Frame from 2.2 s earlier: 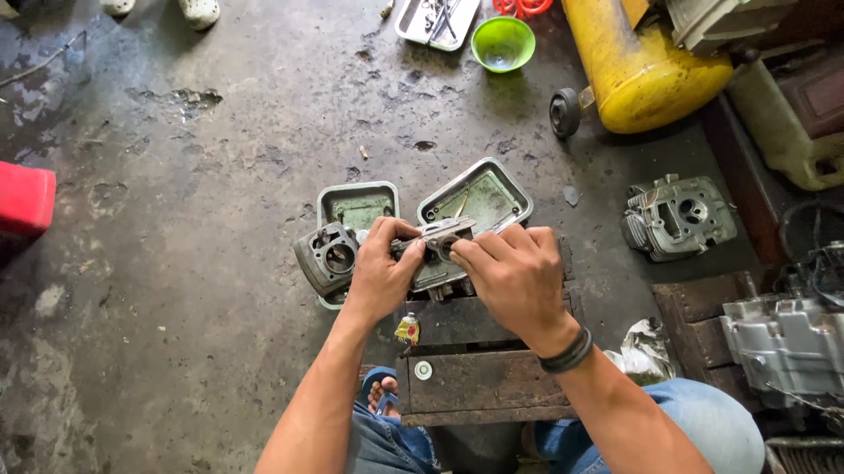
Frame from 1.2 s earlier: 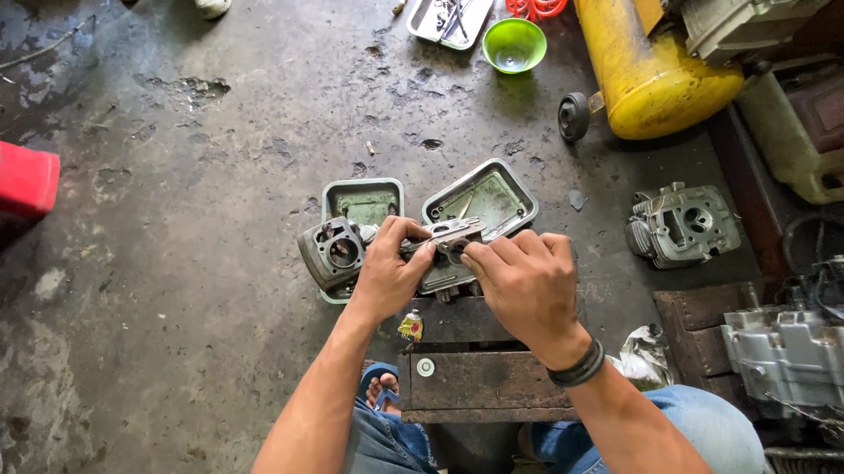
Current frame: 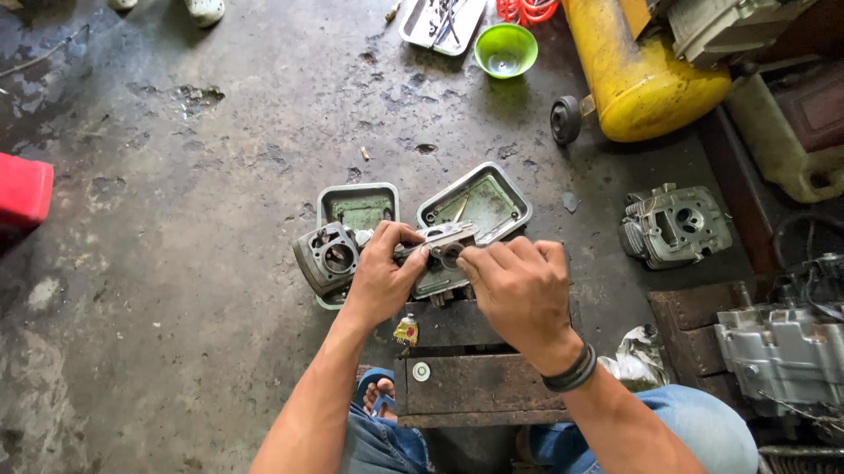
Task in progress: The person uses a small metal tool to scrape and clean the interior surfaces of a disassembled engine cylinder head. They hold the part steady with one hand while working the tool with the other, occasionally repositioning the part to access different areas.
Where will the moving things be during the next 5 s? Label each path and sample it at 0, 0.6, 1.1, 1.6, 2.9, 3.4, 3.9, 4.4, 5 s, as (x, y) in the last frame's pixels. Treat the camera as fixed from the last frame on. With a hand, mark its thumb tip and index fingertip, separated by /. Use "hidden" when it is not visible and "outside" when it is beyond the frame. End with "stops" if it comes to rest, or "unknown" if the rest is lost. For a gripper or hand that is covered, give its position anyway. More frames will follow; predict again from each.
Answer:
grey metal cylinder head: (439, 261) (440, 262) (440, 261) (440, 260) (439, 254) (454, 260) (481, 319) (519, 380) (499, 372)
thin metal scraping tool: hidden hidden hidden hidden (536, 216) (553, 244) (563, 235) (587, 236) (590, 238)
left hand: (425, 251)/(421, 242) (427, 252)/(423, 243) (428, 248)/(424, 242) (427, 245)/(424, 237) (433, 239)/(425, 220) (449, 293)/(442, 237) (481, 361)/(455, 293) (477, 398)/(482, 390) (479, 401)/(472, 346)
right hand: (460, 258)/(466, 259) (461, 260)/(464, 260) (462, 259)/(463, 261) (462, 257)/(462, 256) (545, 227)/(535, 219) (544, 248)/(540, 234) (554, 249)/(552, 227) (587, 256)/(586, 237) (591, 259)/(591, 236)

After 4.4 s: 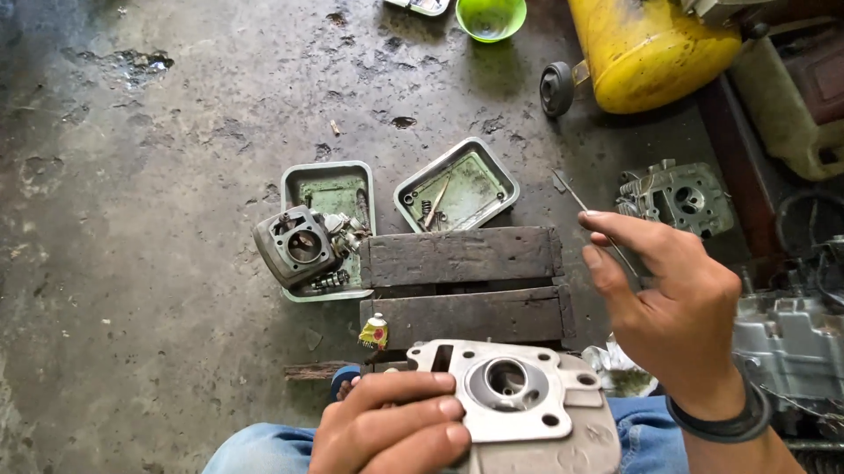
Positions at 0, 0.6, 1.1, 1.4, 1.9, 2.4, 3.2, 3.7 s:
grey metal cylinder head: (512, 415) (486, 404) (469, 377) (456, 345) (453, 324) (443, 296) (448, 295) (451, 286)
thin metal scraping tool: (593, 221) (597, 223) (581, 232) (570, 253) (551, 287) (519, 303) (512, 296) (505, 298)
left hand: (458, 440)/(465, 429) (460, 448)/(452, 367) (474, 406)/(439, 331) (472, 376)/(436, 315) (445, 356)/(430, 294) (435, 333)/(422, 259) (448, 333)/(431, 255) (450, 321)/(432, 252)
right hand: (594, 245)/(593, 222) (598, 248)/(598, 220) (594, 258)/(584, 237) (589, 262)/(576, 247) (571, 287)/(560, 284) (523, 308)/(531, 301) (518, 299)/(509, 289) (526, 311)/(507, 287)

